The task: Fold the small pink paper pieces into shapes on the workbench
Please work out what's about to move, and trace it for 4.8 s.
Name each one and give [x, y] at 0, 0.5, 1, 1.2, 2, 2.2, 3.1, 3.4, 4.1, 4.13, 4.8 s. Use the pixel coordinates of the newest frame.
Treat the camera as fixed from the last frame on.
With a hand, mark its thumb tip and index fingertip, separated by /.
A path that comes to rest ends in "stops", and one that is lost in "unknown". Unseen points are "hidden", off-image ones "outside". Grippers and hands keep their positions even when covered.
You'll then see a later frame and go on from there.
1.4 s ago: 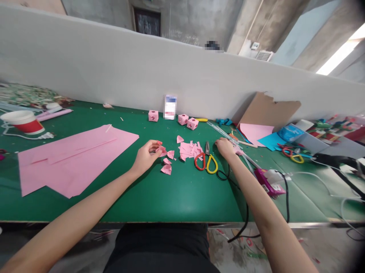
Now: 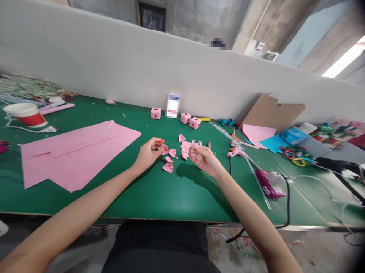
small light pink hot glue gun: [236, 151] [236, 151] [236, 148] [236, 148] [228, 155] stops
small folded pink paper piece: [164, 149] [164, 150] [165, 150] [165, 150] [165, 150] [168, 152] [172, 152] stops
left hand: [165, 148]/[163, 143] [165, 148]/[163, 143] [165, 149]/[164, 144] [164, 149]/[163, 144] [168, 149]/[165, 144] [170, 151]/[167, 146] [170, 150]/[170, 147] [171, 150]/[170, 147] [170, 155]/[170, 148] stops
right hand: [195, 146]/[193, 148] [189, 150]/[191, 161] [217, 144]/[218, 151] [230, 151]/[234, 150] [178, 152]/[178, 148] [171, 154]/[170, 152] [174, 154]/[178, 160] [174, 154]/[179, 158] [171, 157]/[174, 161] stops

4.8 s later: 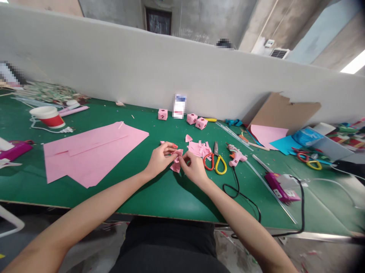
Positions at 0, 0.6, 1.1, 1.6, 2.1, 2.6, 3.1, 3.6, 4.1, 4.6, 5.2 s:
right hand: [180, 157]/[181, 163] [181, 157]/[182, 162] [183, 153]/[182, 156] [183, 154]/[181, 155] [182, 155]/[181, 158] [181, 157]/[182, 160] [182, 156]/[183, 160] [183, 151]/[181, 157] [180, 157]/[179, 159] [181, 160]/[184, 164] [182, 161]/[186, 167]

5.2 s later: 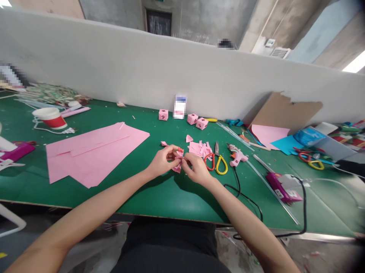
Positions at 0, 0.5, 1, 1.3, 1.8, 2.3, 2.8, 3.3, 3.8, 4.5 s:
right hand: [183, 161]/[187, 167] [183, 163]/[188, 169] [182, 162]/[185, 168] [182, 159]/[185, 166] [187, 151]/[185, 157] [182, 157]/[181, 158] [183, 156]/[184, 161] [180, 159]/[183, 164] [182, 157]/[181, 159] [184, 157]/[184, 160]

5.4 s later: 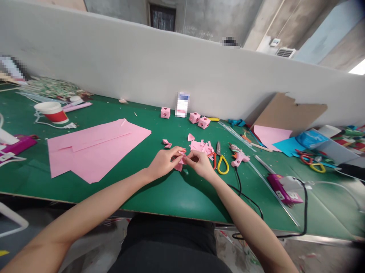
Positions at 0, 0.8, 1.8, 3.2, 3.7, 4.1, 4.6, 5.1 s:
small folded pink paper piece: [182, 155] [175, 147] [184, 147] [194, 150] [194, 150] [195, 150] [193, 152] [189, 154]
left hand: [183, 157]/[185, 152] [175, 145]/[176, 137] [178, 144]/[176, 137] [175, 155]/[174, 140] [169, 151]/[172, 137] [173, 158]/[186, 151] [172, 160]/[185, 150] [184, 158]/[185, 146]
right hand: [182, 157]/[187, 162] [189, 153]/[189, 153] [189, 147]/[183, 142] [194, 146]/[194, 147] [195, 147]/[194, 147] [195, 147]/[195, 147] [193, 149]/[195, 149] [190, 149]/[190, 148]

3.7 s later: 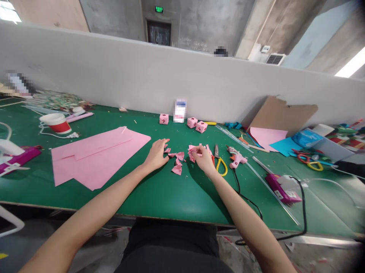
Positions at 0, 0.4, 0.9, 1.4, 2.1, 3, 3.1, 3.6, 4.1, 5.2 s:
small folded pink paper piece: [192, 153] [193, 154] [191, 156] [187, 157] [183, 156] [184, 155] [184, 155] [183, 157] [181, 156] [180, 156]
left hand: [168, 155]/[171, 142] [172, 162]/[184, 154] [172, 164]/[183, 153] [182, 162]/[184, 150] [180, 154]/[178, 147] [180, 155]/[175, 144] [180, 156]/[176, 144] [179, 155]/[175, 145] [178, 154]/[175, 145] [180, 156]/[177, 146]
right hand: [193, 151]/[192, 151] [193, 150]/[192, 151] [191, 153]/[193, 152] [188, 152]/[188, 151] [181, 155]/[182, 157] [182, 154]/[185, 154] [182, 154]/[185, 154] [179, 156]/[182, 157] [179, 157]/[179, 158] [181, 154]/[181, 157]

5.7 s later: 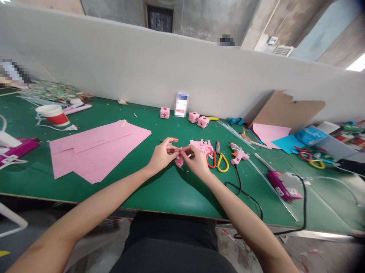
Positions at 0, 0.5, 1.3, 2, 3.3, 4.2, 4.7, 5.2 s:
left hand: [181, 152]/[178, 142] [180, 152]/[179, 143] [180, 153]/[179, 144] [175, 154]/[181, 150] [182, 153]/[180, 149] [181, 158]/[182, 151] [181, 156]/[182, 149] [180, 152]/[181, 143]
right hand: [181, 152]/[181, 153] [181, 151]/[181, 152] [182, 151]/[180, 151] [188, 150]/[182, 155] [183, 155]/[180, 150] [182, 157]/[181, 156] [182, 155]/[183, 160] [181, 153]/[183, 159]

